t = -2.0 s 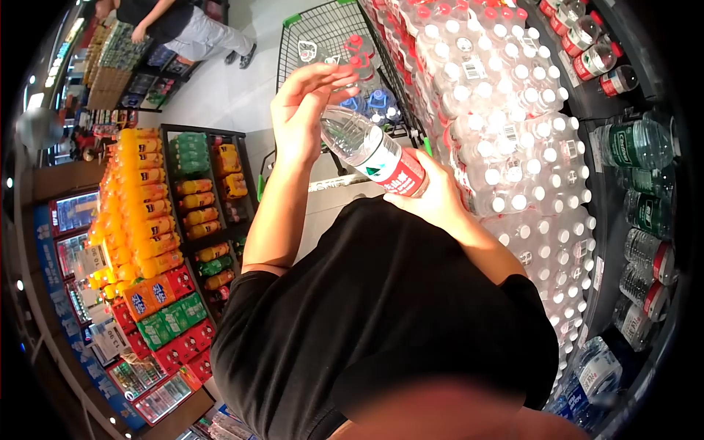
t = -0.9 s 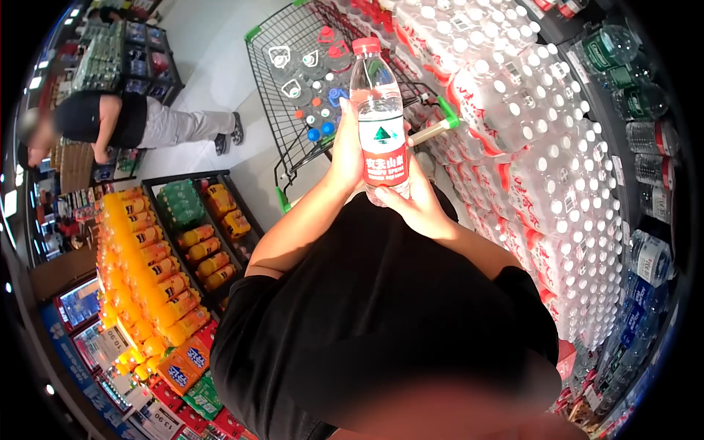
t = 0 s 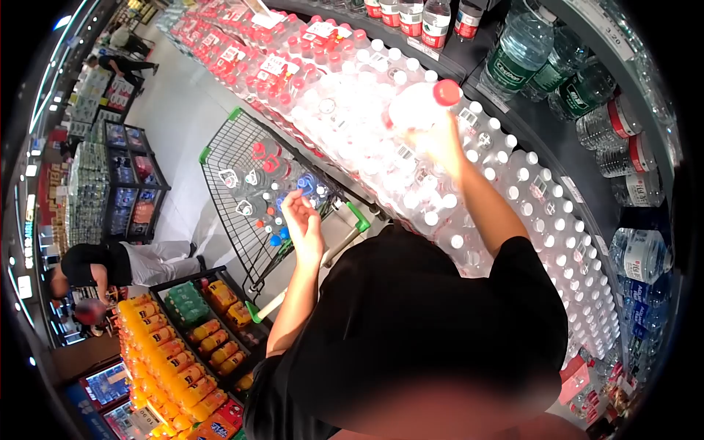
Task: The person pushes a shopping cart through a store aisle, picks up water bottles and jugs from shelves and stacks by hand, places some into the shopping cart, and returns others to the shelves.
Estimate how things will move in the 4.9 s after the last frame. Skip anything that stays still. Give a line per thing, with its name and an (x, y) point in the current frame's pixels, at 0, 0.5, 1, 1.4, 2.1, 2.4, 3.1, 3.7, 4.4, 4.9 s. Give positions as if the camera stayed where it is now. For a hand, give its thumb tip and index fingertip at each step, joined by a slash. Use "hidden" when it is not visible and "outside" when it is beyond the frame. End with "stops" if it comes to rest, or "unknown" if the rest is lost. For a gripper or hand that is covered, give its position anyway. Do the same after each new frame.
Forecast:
small red-capped water bottle: (419, 107) (465, 34) (460, 30) (452, 40) stops
left hand: (315, 212)/(299, 191) (292, 231)/(278, 215) (303, 229)/(290, 209) (285, 233)/(270, 213) (255, 261)/(247, 245) (245, 268)/(237, 255) (244, 274)/(234, 262) (250, 235)/(249, 227) (247, 215)/(239, 204) (263, 223)/(255, 217)
right hand: (398, 130)/(409, 102) (444, 41)/(470, 37) (443, 46)/(469, 40) (440, 79)/(468, 62) (419, 183)/(439, 162) (419, 183)/(439, 165) stops

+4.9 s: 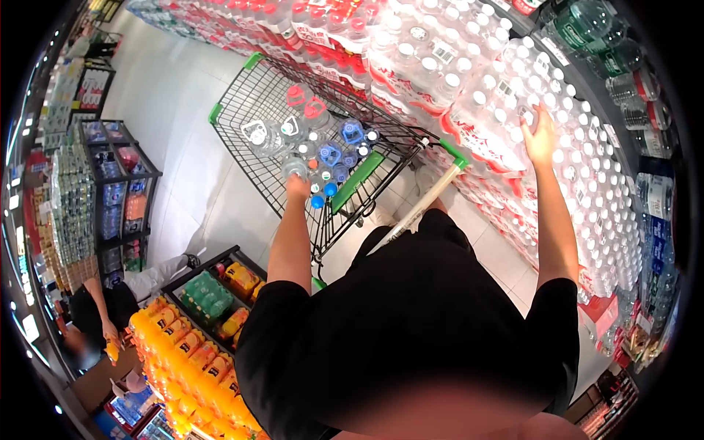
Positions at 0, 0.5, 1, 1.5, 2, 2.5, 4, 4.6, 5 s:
large green-label water jug: (295, 168) (297, 176) (301, 186) (315, 211) (337, 225) (417, 213) (570, 100) (565, 97) (570, 99)
left hand: (309, 180)/(297, 175) (313, 191)/(298, 186) (320, 213)/(308, 206) (332, 233)/(324, 238) (337, 231)/(330, 243) (427, 248)/(409, 238) (542, 113)/(542, 69) (536, 113)/(539, 80) (582, 101)/(561, 71)
right hand: (523, 119)/(536, 106) (524, 117)/(537, 106) (523, 117)/(536, 105) (523, 120)/(536, 107) (525, 121)/(539, 108) (491, 184)/(504, 137) (566, 139)/(593, 105) (565, 145)/(591, 105) (558, 141)/(598, 114)

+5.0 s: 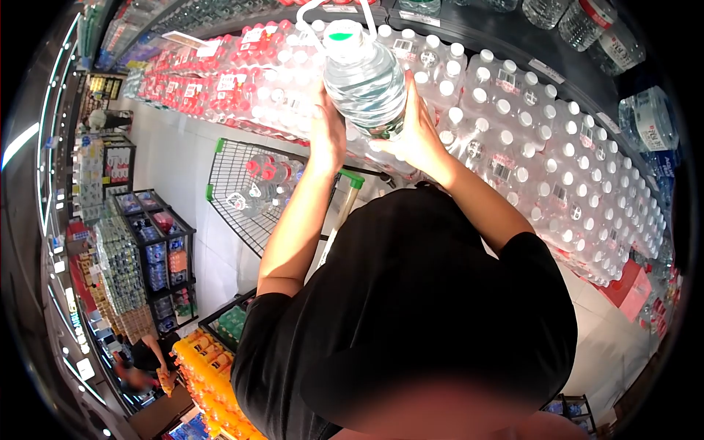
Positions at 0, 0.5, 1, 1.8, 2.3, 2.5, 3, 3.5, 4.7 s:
large green-label water jug: (365, 86) (358, 84) (361, 83) (370, 82) (370, 80) (368, 80) (365, 79) (368, 83) (426, 60)
left hand: (312, 104)/(326, 73) (300, 74)/(333, 58) (330, 75)/(316, 65) (336, 97)/(317, 88) (337, 107)/(316, 94) (338, 109)/(313, 91) (342, 105)/(322, 88) (340, 117)/(335, 76) (385, 111)/(357, 70)
right hand: (374, 139)/(409, 73) (391, 146)/(404, 87) (383, 137)/(399, 73) (383, 137)/(401, 77) (381, 137)/(400, 80) (381, 138)/(400, 81) (381, 137)/(403, 82) (380, 138)/(407, 85) (418, 21)/outside

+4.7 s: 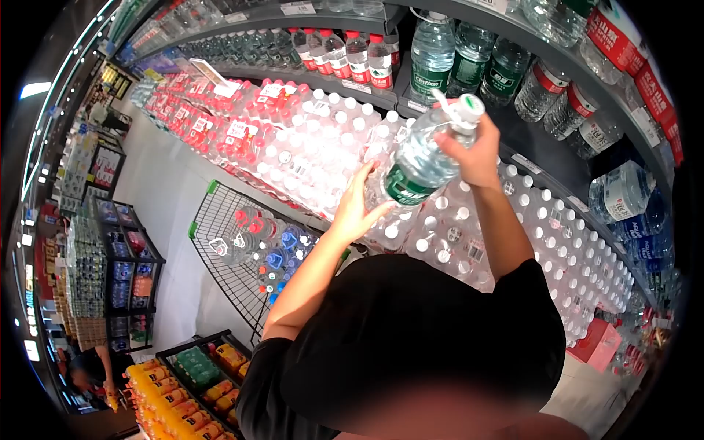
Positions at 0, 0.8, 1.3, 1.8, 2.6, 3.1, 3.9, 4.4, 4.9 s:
large green-label water jug: (427, 156) (475, 84) stops
large green-label water jug: (242, 242) (242, 242) (242, 242) (242, 242) (242, 242) (242, 242) (244, 246) (252, 256) (247, 267)
left hand: (387, 198)/(372, 160) (319, 236)/(309, 216) (302, 256)/(298, 236) (280, 286)/(278, 279) (257, 314)/(254, 309) (230, 323)/(229, 317) (253, 245)/(240, 238) (253, 267)/(249, 265) (209, 243)/(201, 254)
right hand: (435, 135)/(445, 108) (476, 56)/(492, 49) (474, 40)/(490, 36) (474, 37)/(500, 29) (299, 287)/(288, 274) (294, 295)/(284, 282) (372, 335)/(378, 319) (399, 321)/(405, 320) (389, 289)/(383, 286)

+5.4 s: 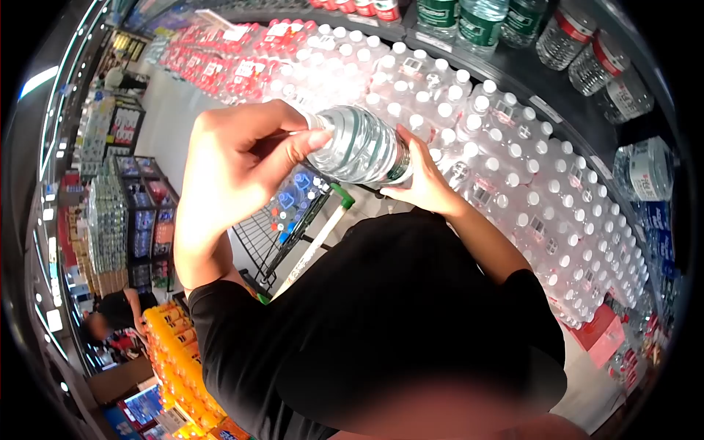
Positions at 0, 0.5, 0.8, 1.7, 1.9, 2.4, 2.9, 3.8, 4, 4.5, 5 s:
large green-label water jug: (357, 146) (395, 156) (411, 151) (354, 146) (345, 155) (272, 185) (295, 211) (291, 202) (303, 184) (421, 140) (650, 108)
left hand: (321, 136)/(301, 137) (384, 149)/(394, 136) (402, 141)/(426, 107) (378, 145)/(384, 94) (354, 175)/(382, 116) (330, 205)/(342, 140) (344, 207)/(344, 147) (344, 184)/(351, 133) (352, 175)/(358, 120) (419, 152)/(407, 94) (417, 138)/(409, 107)
right hand: (385, 189)/(401, 130) (401, 193)/(406, 135) (423, 192)/(394, 142) (372, 184)/(390, 129) (379, 197)/(380, 138) (319, 202)/(361, 127) (320, 213)/(335, 150) (328, 199)/(359, 135) (338, 191)/(371, 124) (389, 182)/(421, 108) (541, 105)/(602, 73)

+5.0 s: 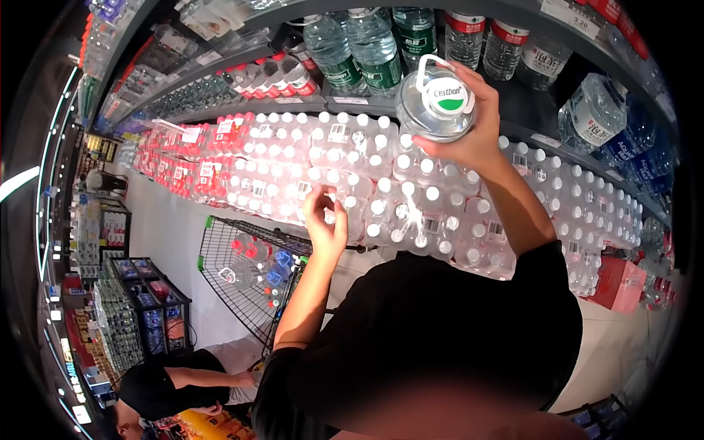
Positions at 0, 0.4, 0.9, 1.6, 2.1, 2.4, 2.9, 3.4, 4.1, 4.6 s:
large green-label water jug: (436, 104) (432, 57) (412, 55) (416, 63) (416, 61) (418, 52) stops
wire shopping cart with green trim: (256, 273) (248, 276) (245, 276) (246, 291) (243, 300) (240, 310) (239, 312) (238, 318) (255, 331) (286, 345)
left hand: (339, 204)/(318, 186) (317, 262)/(305, 249) (307, 277)/(289, 272) (287, 316)/(281, 316) (289, 313)/(299, 321) (295, 318)/(300, 324) (301, 321)/(302, 320) (306, 324)/(303, 325) (320, 340)/(310, 343) (355, 364)/(342, 368)
right hand: (414, 138)/(458, 71) (421, 78)/(444, 38) (396, 45)/(429, 21) (409, 36)/(427, 14) (417, 79)/(448, 57) (410, 135)/(424, 111) (418, 232)/(434, 207) (430, 230)/(441, 206) (430, 244)/(441, 205) (431, 247)/(437, 210)

